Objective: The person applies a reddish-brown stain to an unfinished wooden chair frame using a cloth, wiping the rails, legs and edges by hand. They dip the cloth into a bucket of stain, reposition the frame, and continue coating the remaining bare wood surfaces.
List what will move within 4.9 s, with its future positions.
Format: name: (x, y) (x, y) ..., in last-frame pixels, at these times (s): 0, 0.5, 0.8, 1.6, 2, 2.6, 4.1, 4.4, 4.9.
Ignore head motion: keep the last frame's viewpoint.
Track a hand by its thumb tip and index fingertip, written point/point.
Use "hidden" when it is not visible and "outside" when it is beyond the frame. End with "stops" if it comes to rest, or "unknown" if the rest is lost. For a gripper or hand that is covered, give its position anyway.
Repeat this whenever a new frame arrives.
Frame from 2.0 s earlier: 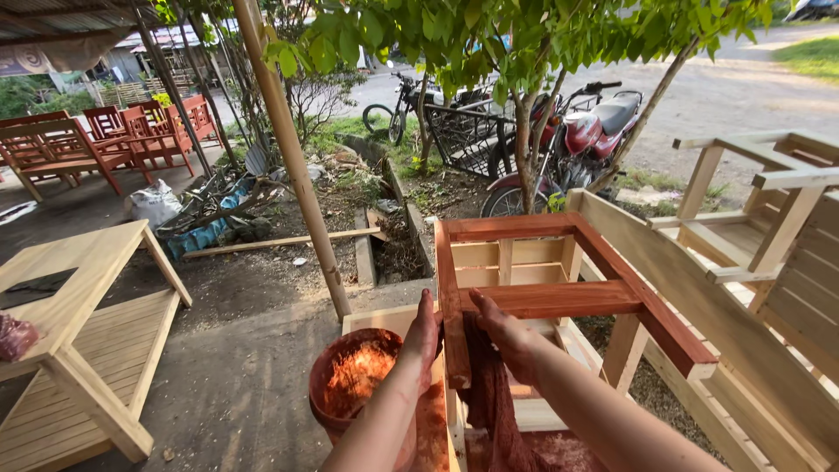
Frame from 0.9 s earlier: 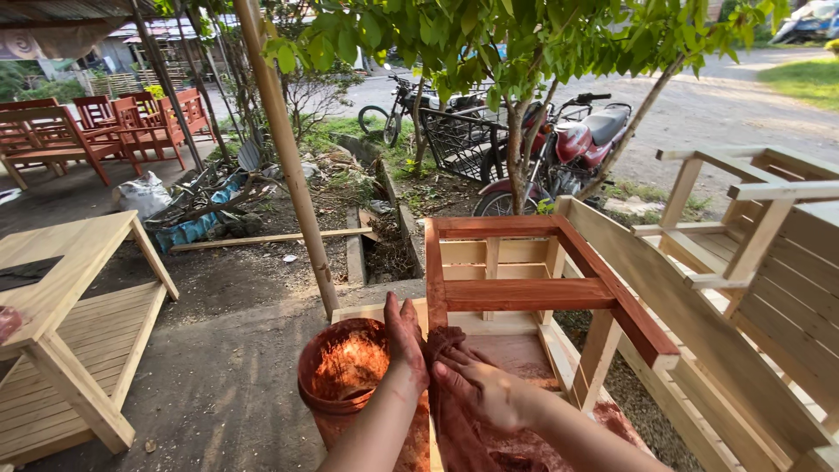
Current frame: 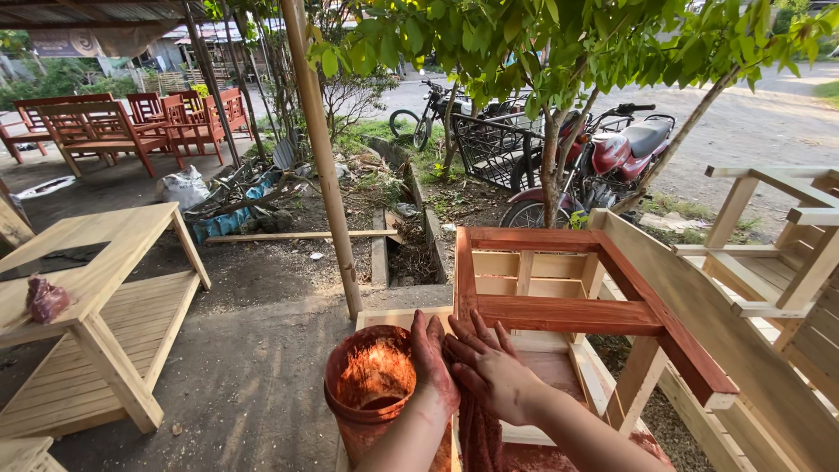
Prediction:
reddish-brown stained cloth: (477, 417) (509, 368) (507, 324) (457, 297) (448, 278) (439, 313) (499, 371) (499, 367) (566, 293)
left hand: (415, 314)/(440, 317) (502, 373)/(481, 324) (508, 367)/(502, 364) (438, 299)/(442, 276) (405, 317)/(400, 301) (393, 317)/(415, 336) (481, 351)/(484, 348) (481, 325)/(478, 332) (407, 258)/(413, 262)
right hand: (462, 370)/(450, 340) (538, 291)/(522, 302) (583, 264)/(544, 274) (488, 287)/(470, 286) (475, 253)/(471, 246) (429, 319)/(440, 298) (516, 345)/(496, 337) (504, 326)/(500, 319) (587, 262)/(570, 263)

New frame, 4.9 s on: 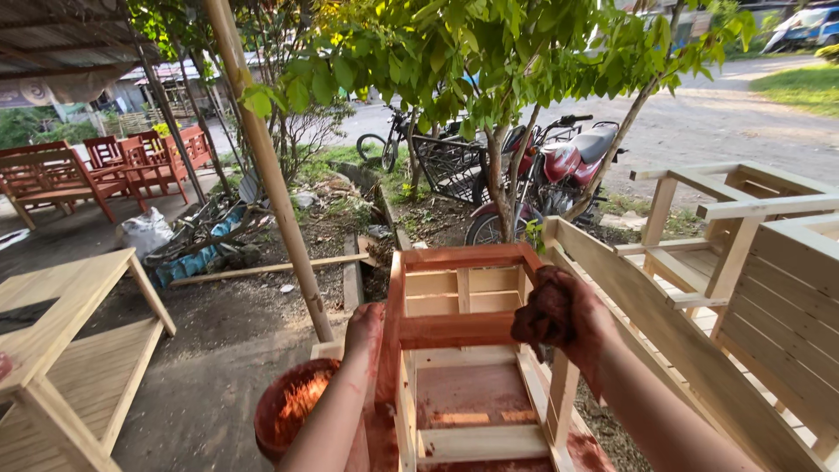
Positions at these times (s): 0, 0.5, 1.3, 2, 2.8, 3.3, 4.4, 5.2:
reddish-brown stained cloth: (545, 309) (474, 301) (439, 317) (449, 293) (561, 320) (562, 315) (597, 350) (507, 268)
left hand: (383, 286)/(389, 290) (407, 290)/(411, 292) (395, 292)/(419, 304) (398, 283)/(401, 291) (415, 286)/(398, 283) (410, 294)/(399, 297) (397, 280)/(399, 298) (492, 273)/(506, 280)
right hand: (563, 276)/(547, 279) (472, 285)/(471, 275) (432, 315)/(435, 307) (436, 266)/(444, 266) (551, 294)/(551, 264) (555, 281)/(554, 271) (574, 339)/(575, 347) (526, 230)/(518, 245)

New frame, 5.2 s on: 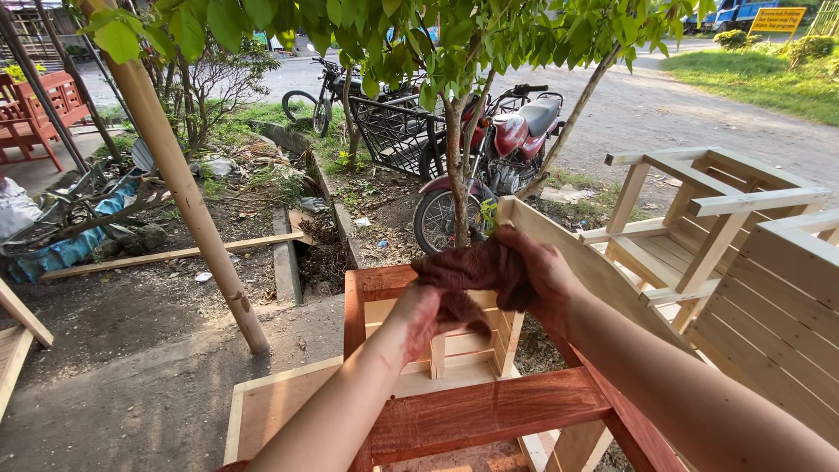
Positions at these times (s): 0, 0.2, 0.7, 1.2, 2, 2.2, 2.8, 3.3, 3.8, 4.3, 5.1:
reddish-brown stained cloth: (475, 273) (471, 279) (506, 287) (494, 299) (394, 323) (402, 351) (418, 372) (519, 355) (502, 309) (490, 328) (438, 413)
left hand: (455, 278)/(470, 282) (460, 268)/(472, 260) (375, 289)/(370, 273) (324, 302)/(352, 322) (326, 311)/(337, 322) (325, 306)/(336, 321) (316, 296)/(332, 310) (310, 299)/(334, 314) (331, 306)/(324, 296) (402, 325)/(396, 299) (365, 369)/(361, 352)
right hand: (500, 229)/(489, 246) (493, 259)/(466, 284) (515, 259)/(515, 260) (507, 264)/(502, 271) (390, 308)/(382, 311) (391, 339)/(377, 339) (427, 374)/(393, 373) (532, 352)/(509, 366) (509, 290)/(490, 282) (530, 302)/(500, 290) (473, 401)/(440, 375)

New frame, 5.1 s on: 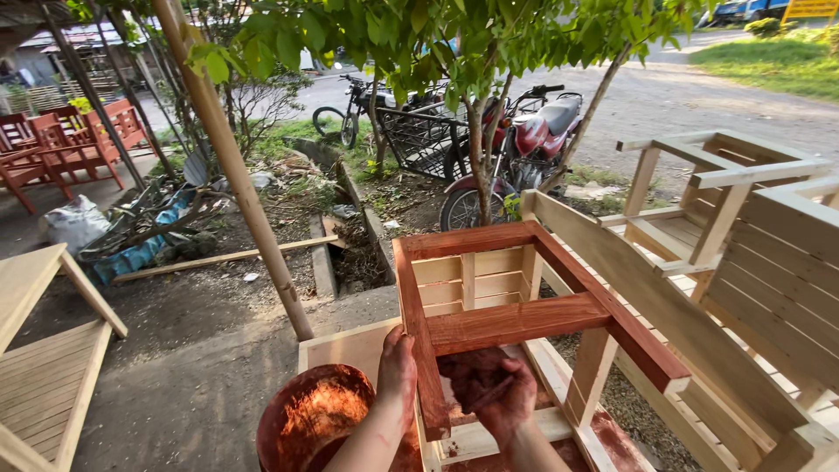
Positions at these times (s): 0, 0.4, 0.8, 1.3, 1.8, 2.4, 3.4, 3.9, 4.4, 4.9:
reddish-brown stained cloth: (475, 374) (455, 373) (494, 374) (584, 350) (497, 372) (473, 390) (444, 413) (435, 423) (440, 416) (443, 380)
left hand: (409, 334)/(404, 324) (407, 347)/(404, 332) (422, 354)/(412, 329) (414, 354)/(400, 336) (416, 354)/(395, 342) (414, 352)/(395, 334) (403, 363)/(385, 342) (401, 361)/(389, 339) (398, 357)/(372, 332) (393, 361)/(373, 335)
right hand: (505, 362)/(475, 342) (476, 357)/(464, 341) (516, 353)/(505, 339) (612, 337)/(600, 316) (497, 367)/(476, 347) (467, 391)/(458, 384) (447, 418)/(435, 374) (428, 407)/(417, 379) (440, 422)/(418, 370) (472, 367)/(458, 351)

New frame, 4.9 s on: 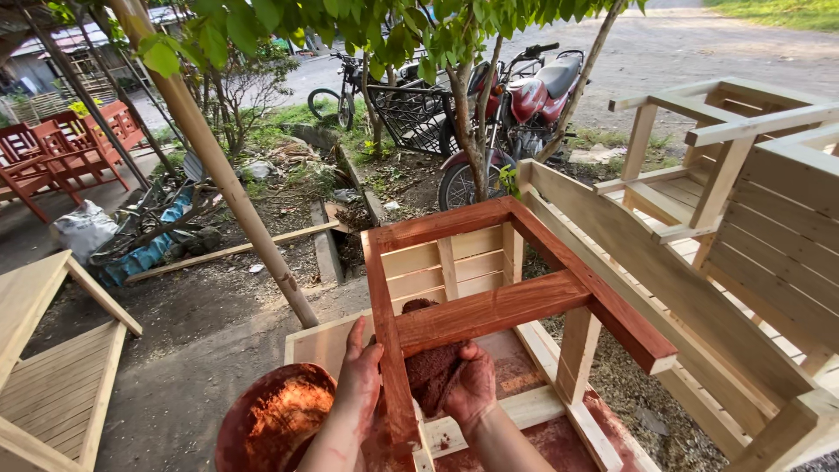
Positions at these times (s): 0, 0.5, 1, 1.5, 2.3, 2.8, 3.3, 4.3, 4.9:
reddish-brown stained cloth: (431, 364) (534, 336) (566, 342) (557, 329) (567, 332) (556, 327) (562, 330) (457, 364) (544, 330)
left hand: (382, 348)/(363, 323) (380, 341)/(363, 314) (381, 340)/(364, 314) (385, 342)/(368, 315) (388, 334)/(373, 310) (391, 336)/(375, 312) (389, 340)/(374, 318) (398, 334)/(381, 314) (398, 330)/(384, 314)
right hand: (461, 350)/(447, 334) (561, 318)/(550, 301) (603, 348)/(589, 328) (579, 313)/(577, 296) (596, 321)/(584, 298) (576, 308)/(576, 290) (590, 323)/(585, 296) (474, 345)/(470, 329) (565, 329)/(557, 299)

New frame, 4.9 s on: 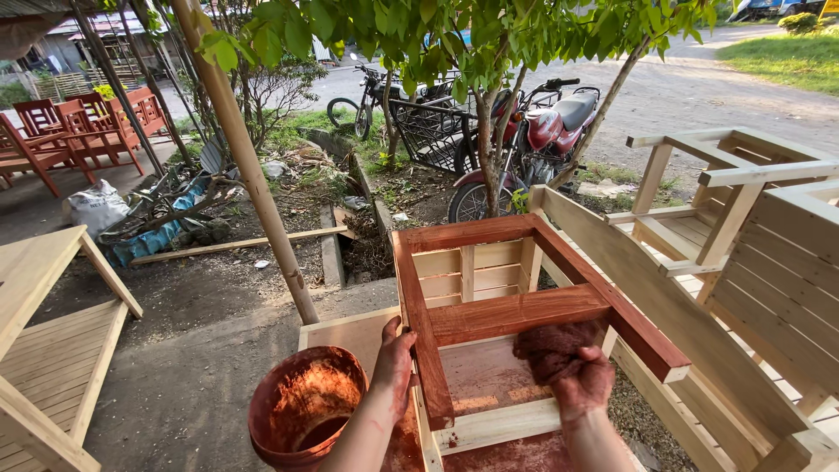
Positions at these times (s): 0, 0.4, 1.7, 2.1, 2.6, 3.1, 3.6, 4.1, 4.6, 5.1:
reddish-brown stained cloth: (553, 349) (464, 363) (540, 336) (594, 251) (519, 217) (516, 237) (570, 281) (638, 347) (712, 368) (574, 233)
left hand: (414, 333)/(399, 318) (400, 318)/(403, 321) (534, 321)/(532, 293) (452, 280)/(442, 257) (363, 309)/(357, 298) (360, 313)/(360, 302) (380, 307)/(379, 296) (408, 294)/(400, 284) (389, 293)/(384, 287) (359, 288)/(355, 287)
right hand: (575, 350)/(568, 321) (470, 362)/(457, 341) (564, 296)/(527, 303) (589, 236)/(593, 223) (522, 215)/(518, 199) (509, 234)/(515, 232) (563, 275)/(567, 274) (621, 330)/(620, 324) (661, 342)/(655, 338) (557, 212)/(556, 208)

